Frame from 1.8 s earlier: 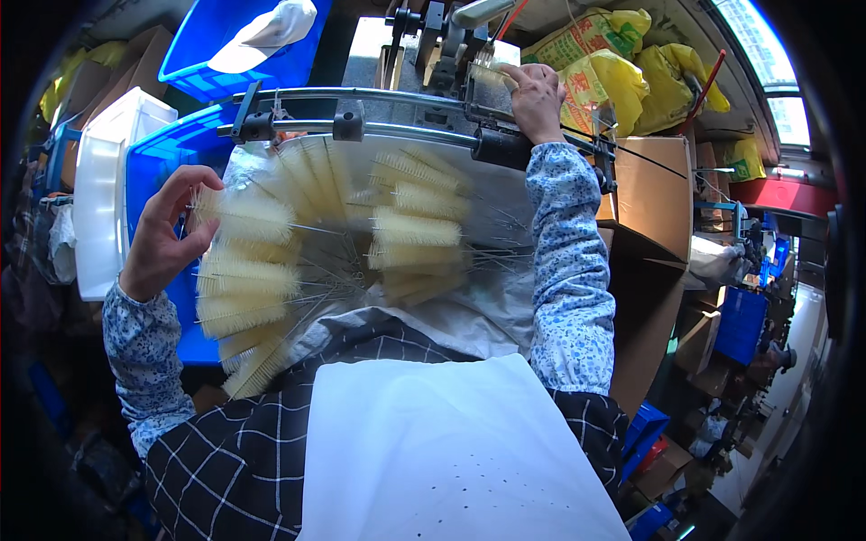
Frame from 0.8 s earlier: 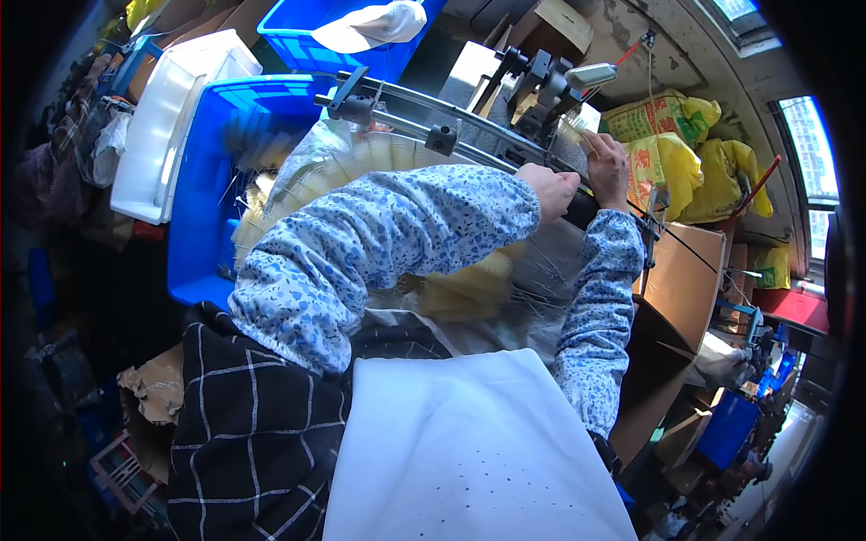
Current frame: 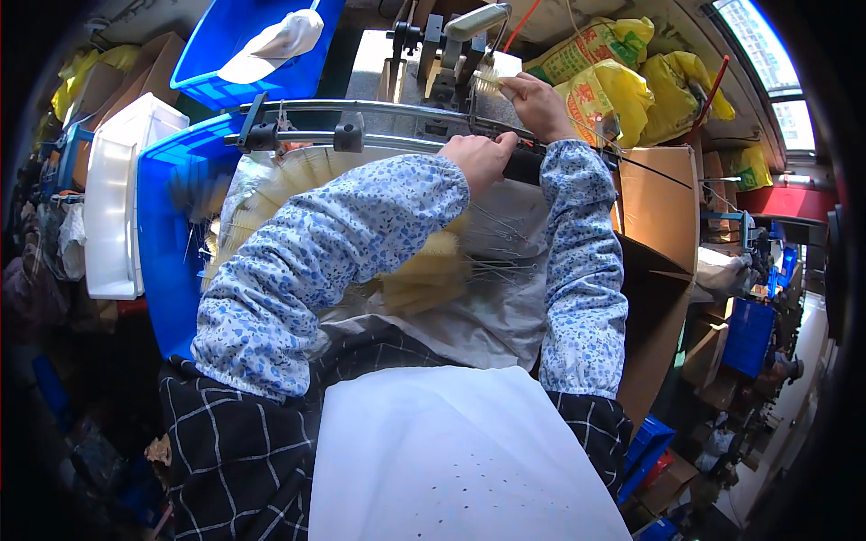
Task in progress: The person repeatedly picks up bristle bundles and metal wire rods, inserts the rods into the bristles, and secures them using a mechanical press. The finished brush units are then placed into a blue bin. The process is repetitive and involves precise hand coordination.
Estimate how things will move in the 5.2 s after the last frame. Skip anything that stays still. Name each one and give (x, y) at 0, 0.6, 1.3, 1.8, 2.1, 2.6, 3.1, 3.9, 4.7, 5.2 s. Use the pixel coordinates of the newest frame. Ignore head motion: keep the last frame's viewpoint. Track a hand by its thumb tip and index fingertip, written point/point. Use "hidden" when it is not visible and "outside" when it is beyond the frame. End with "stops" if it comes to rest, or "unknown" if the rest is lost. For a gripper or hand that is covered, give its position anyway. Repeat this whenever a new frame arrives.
cream bottle brush: (490, 84) (491, 83) (515, 81) (487, 71) (450, 64) (460, 66) (536, 86) (549, 84) (490, 156) (426, 237)
cream bottle brush: hidden hidden hidden (248, 278) (248, 278) (257, 294) (175, 258) (251, 264) (390, 236) (510, 86)
black sliding carriage: (520, 164) (518, 166) (530, 157) (495, 145) (456, 137) (462, 137) (537, 158) (526, 152) stops
left hand: (499, 173)/(497, 146) (502, 175)/(503, 150) (496, 179)/(503, 140) (223, 253)/(221, 204) (224, 339)/(204, 263) (221, 322)/(223, 289) (118, 263)/(121, 224) (188, 248)/(203, 211) (355, 245)/(361, 197) (253, 241)/(251, 205)
right hand: (508, 87)/(498, 80) (510, 89)/(502, 78) (550, 114)/(560, 98) (528, 102)/(535, 89) (492, 93)/(502, 78) (500, 96)/(511, 81) (589, 103)/(589, 95) (591, 103)/(590, 101) (422, 237)/(405, 208) (528, 102)/(524, 87)

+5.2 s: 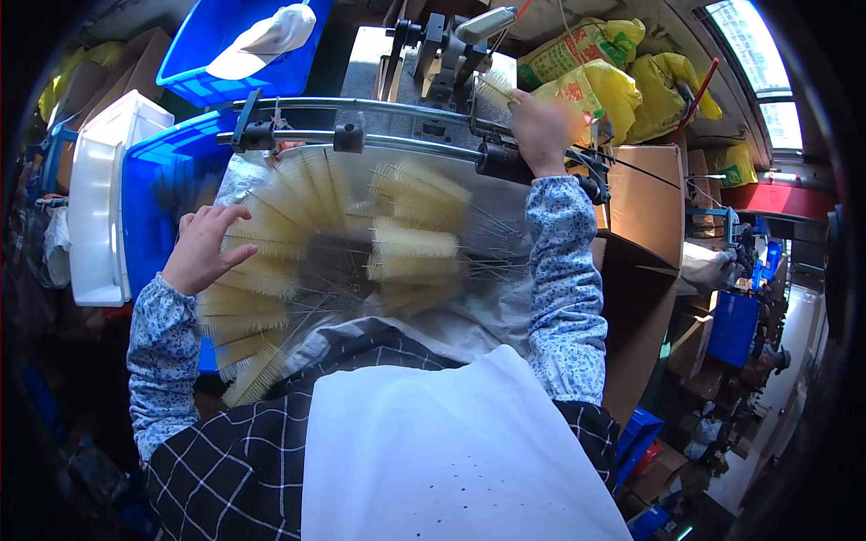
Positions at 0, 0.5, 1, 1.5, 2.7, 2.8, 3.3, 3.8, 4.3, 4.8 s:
cream bottle brush: (498, 92) (495, 85) (502, 78) (510, 89) (510, 89) (507, 86) (494, 79) (497, 76) (500, 73) (518, 83)
cream bottle brush: (264, 241) (274, 237) (291, 244) hidden hidden hidden hidden hidden hidden hidden
black sliding carriage: (507, 162) (507, 162) (507, 162) hidden (513, 157) (510, 156) (493, 146) (495, 145) (496, 145) (510, 154)
left hand: (248, 251)/(245, 216) (253, 255)/(253, 223) (265, 265)/(270, 230) (547, 190)/(574, 153) (609, 191)/(625, 184) (599, 202)/(626, 183) (598, 216)/(623, 171) (601, 194)/(601, 147) (625, 206)/(620, 164) (598, 228)/(598, 182)
right hand: (515, 109)/(513, 95) (521, 103)/(507, 83) (531, 104)/(520, 85) (524, 111)/(551, 88) (535, 121)/(547, 105) (532, 119)/(544, 104) (522, 114)/(532, 98) unknown

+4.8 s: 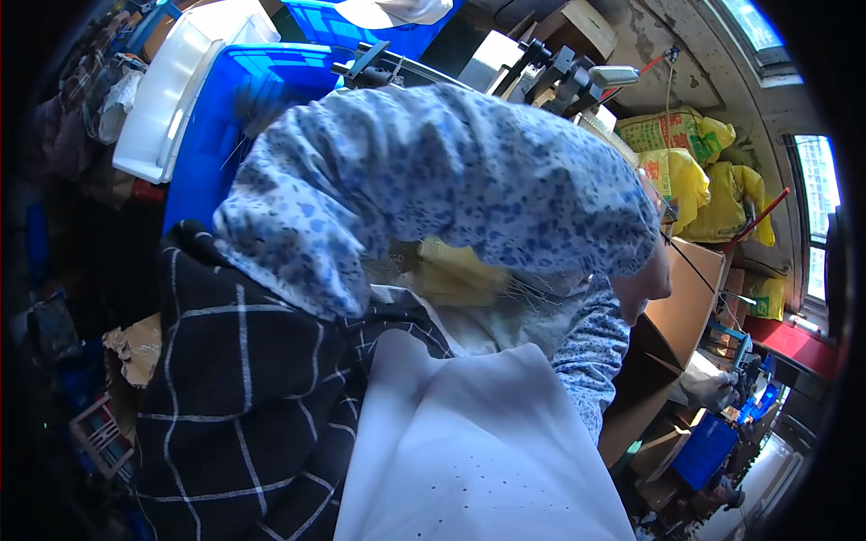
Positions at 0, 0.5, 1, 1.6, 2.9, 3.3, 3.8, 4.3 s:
cream bottle brush: (609, 139) (607, 150) (613, 146) (490, 247) stops
cream bottle brush: hidden (363, 216) (295, 206) (413, 232) (597, 134) (605, 144) (593, 133) (567, 110)
cream bottle brush: hidden hidden hidden hidden (325, 201) (329, 195) (324, 176) (299, 171)
black sliding carriage: (577, 198) (587, 211) (587, 211) (587, 211) (587, 211) (587, 211) (580, 201) (556, 178)
left hand: (633, 291)/(647, 252) (332, 224)/(362, 198) (264, 198)/(285, 186) (385, 226)/(418, 202) (293, 197)/(303, 165) (286, 195)/(296, 160) (270, 171)/(275, 126) (235, 160)/(234, 113)
right hand: (630, 181)/(643, 172) (649, 193)/(646, 188) (654, 185)/(654, 180) (596, 291)/(595, 235) (611, 161)/(607, 142) (620, 171)/(634, 151) (613, 176)/(626, 165) (591, 152)/(604, 142)

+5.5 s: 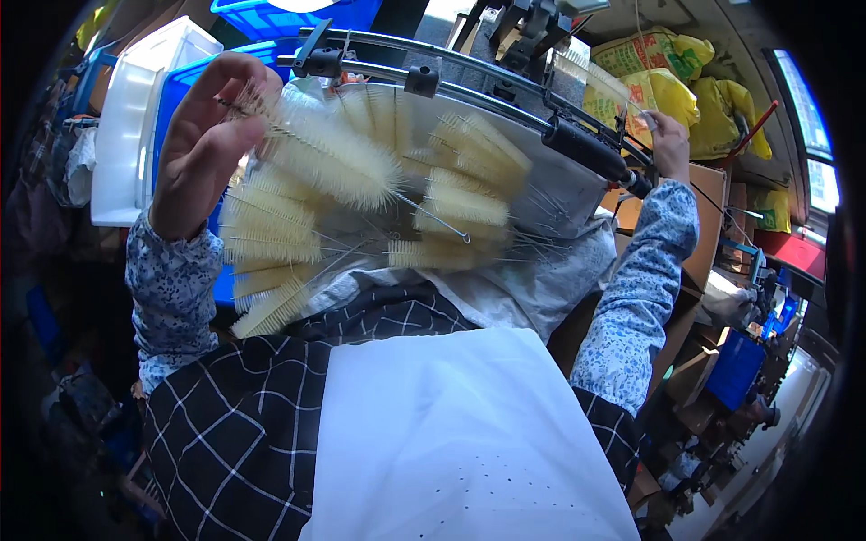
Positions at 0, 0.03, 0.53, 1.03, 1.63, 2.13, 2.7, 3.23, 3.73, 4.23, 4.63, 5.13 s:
cream bottle brush: (595, 80) (604, 84) (563, 114) (483, 177) (483, 177) (483, 177) (483, 177) (483, 177) (483, 177) (483, 177) hidden hidden
cream bottle brush: (325, 151) (329, 152) (436, 190) (571, 75) (564, 64) (579, 75) (550, 52) (500, 27) (593, 73) (629, 96) (489, 144) (489, 144)
cream bottle brush: hidden hidden hidden (279, 222) (286, 211) (279, 183) (213, 193) (319, 192) (271, 175) (304, 165) (437, 202) (576, 76)
black sliding carriage: (586, 151) (586, 151) (586, 151) (586, 151) (586, 151) (591, 145) (560, 124) (501, 94) (585, 144) stops
left hand: (248, 128)/(267, 74) (253, 127)/(273, 74) (428, 197)/(436, 154) (250, 231)/(244, 197) (249, 217)/(257, 185) (211, 207)/(206, 163) (145, 221)/(130, 172) (244, 203)/(241, 148) (202, 187)/(198, 139) (223, 154)/(237, 109) (398, 204)/(415, 160) (267, 264)/(263, 213)
right hand: (651, 119)/(649, 110) (656, 128)/(654, 119) (467, 205)/(453, 176) (591, 100)/(586, 75) (588, 79)/(574, 59) (608, 111)/(623, 97) (586, 90)/(597, 78) (540, 65)/(552, 50) (619, 109)/(627, 98) (669, 160)/(665, 150) (465, 229)/(459, 194) (596, 99)/(598, 85)

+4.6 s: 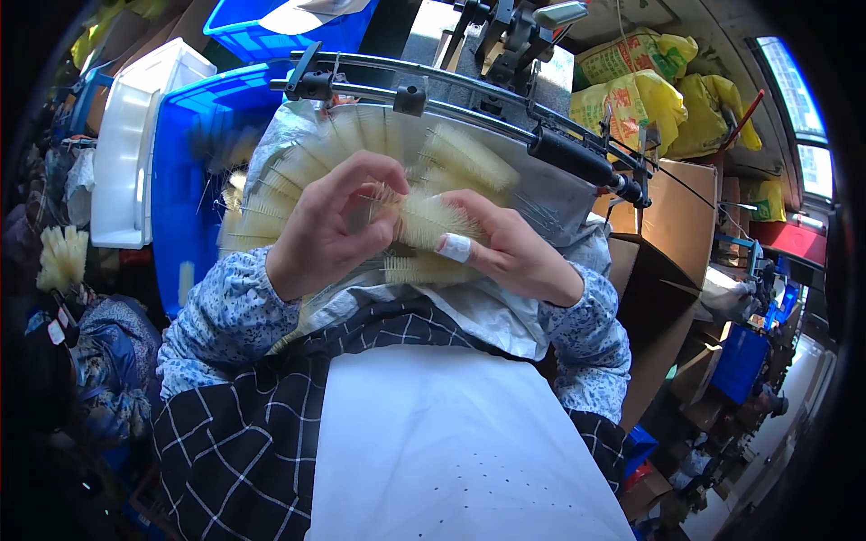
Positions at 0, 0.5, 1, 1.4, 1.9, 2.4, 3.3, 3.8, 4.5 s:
cream bottle brush: (422, 219) (555, 86) (550, 81) (546, 73) (556, 76) (542, 67) (500, 52) (573, 81) (473, 163)
cream bottle brush: hidden (281, 265) (281, 250) (252, 216) (270, 211) (255, 214) (248, 206) (264, 200) (413, 230)
black sliding carriage: (571, 157) (571, 157) (571, 157) (571, 157) (571, 157) (546, 140) (504, 129) (572, 157) (566, 157)
left hand: (384, 223)/(397, 181) (266, 283)/(261, 234) (252, 261)/(250, 231) (205, 232)/(198, 184) (225, 227)/(216, 181) (209, 232)/(199, 185) (188, 223)/(181, 168) (186, 199)/(192, 155) (398, 249)/(395, 196)
right hand: (449, 243)/(443, 210) (577, 106)/(578, 92) (577, 105)/(572, 84) (573, 92)/(563, 72) (593, 116)/(610, 101) (575, 102)/(586, 90) (544, 87)/(554, 74) (623, 113)/(625, 107) (448, 237)/(443, 201)

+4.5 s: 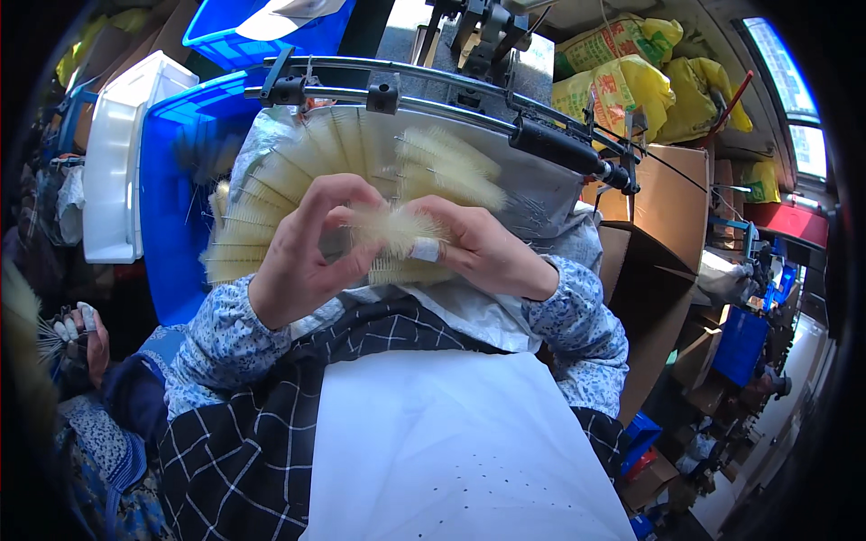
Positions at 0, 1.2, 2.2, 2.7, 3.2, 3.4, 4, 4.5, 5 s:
cream bottle brush: (392, 229) (536, 69) (547, 69) (514, 54) (453, 33) (478, 40) (559, 67) (467, 180) (467, 180)
cream bottle brush: hidden hidden hidden hidden (296, 200) (275, 216) (206, 209) (373, 227) (552, 78)
bunch of cream bottle brushes: hidden (246, 297) (279, 205) (295, 209) hidden hidden hidden hidden hidden
black sliding carriage: (555, 146) (555, 146) (550, 144) (517, 127) (439, 104) (476, 116) (564, 143) (550, 143) (550, 143)
left hand: (376, 249)/(369, 195) (279, 329)/(259, 323) (315, 204)/(269, 168) (301, 207)/(281, 186) (282, 187)/(259, 157) (239, 203)/(232, 179) (130, 211)/(142, 177) (322, 226)/(316, 193) (281, 211)/(256, 171)
right hand: (430, 234)/(423, 197) (554, 90)/(547, 72) (576, 104)/(591, 88) (552, 87)/(563, 74) (497, 66)/(510, 53) (519, 74)/(530, 61) (608, 99)/(613, 92) (548, 250)/(537, 201) (569, 101)/(571, 88)

